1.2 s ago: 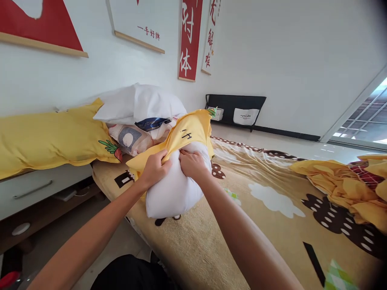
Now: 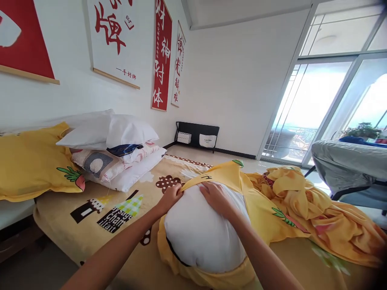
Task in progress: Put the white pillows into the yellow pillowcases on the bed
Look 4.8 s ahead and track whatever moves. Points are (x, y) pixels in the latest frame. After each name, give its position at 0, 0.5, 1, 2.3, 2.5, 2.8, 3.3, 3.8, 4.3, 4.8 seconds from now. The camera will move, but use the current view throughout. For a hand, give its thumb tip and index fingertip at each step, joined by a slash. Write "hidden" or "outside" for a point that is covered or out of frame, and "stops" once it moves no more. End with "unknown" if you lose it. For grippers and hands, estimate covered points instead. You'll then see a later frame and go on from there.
white pillow: (204, 227) (210, 214) (215, 203) (218, 210) (215, 214) (220, 220) (211, 204) (197, 213) stops
yellow pillowcase: (248, 209) (244, 216) (229, 234) (216, 245) (216, 248) (219, 258) (215, 235) (211, 254) (214, 252) (211, 253)
left hand: (185, 190)/(180, 193) (179, 196)/(174, 200) (185, 215)/(184, 219) (187, 212)/(182, 216) (189, 213)/(184, 217) (190, 230)/(186, 230) (182, 199)/(178, 206) (158, 208)/(153, 211) unknown
right hand: (201, 186)/(199, 189) (180, 222)/(172, 208) (194, 202)/(186, 189) (210, 197)/(206, 190) (207, 212)/(199, 205) (233, 191)/(232, 188) (251, 189)/(250, 190) (247, 218)/(258, 227) (247, 221)/(249, 227) (244, 219)/(252, 229)

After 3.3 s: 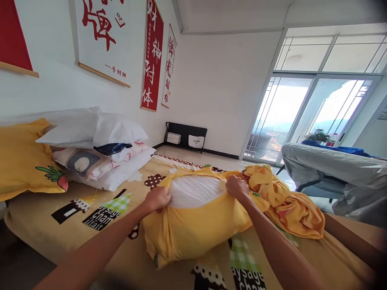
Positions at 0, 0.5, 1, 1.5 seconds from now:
white pillow: (195, 197) (182, 207) stops
yellow pillowcase: (197, 224) (193, 241) (196, 238) (193, 240)
left hand: (169, 194)/(165, 201) (146, 204)/(140, 208) unknown
right hand: (227, 183)/(227, 184) (223, 207)/(232, 214) (223, 209)/(225, 215) (221, 208)/(228, 216)

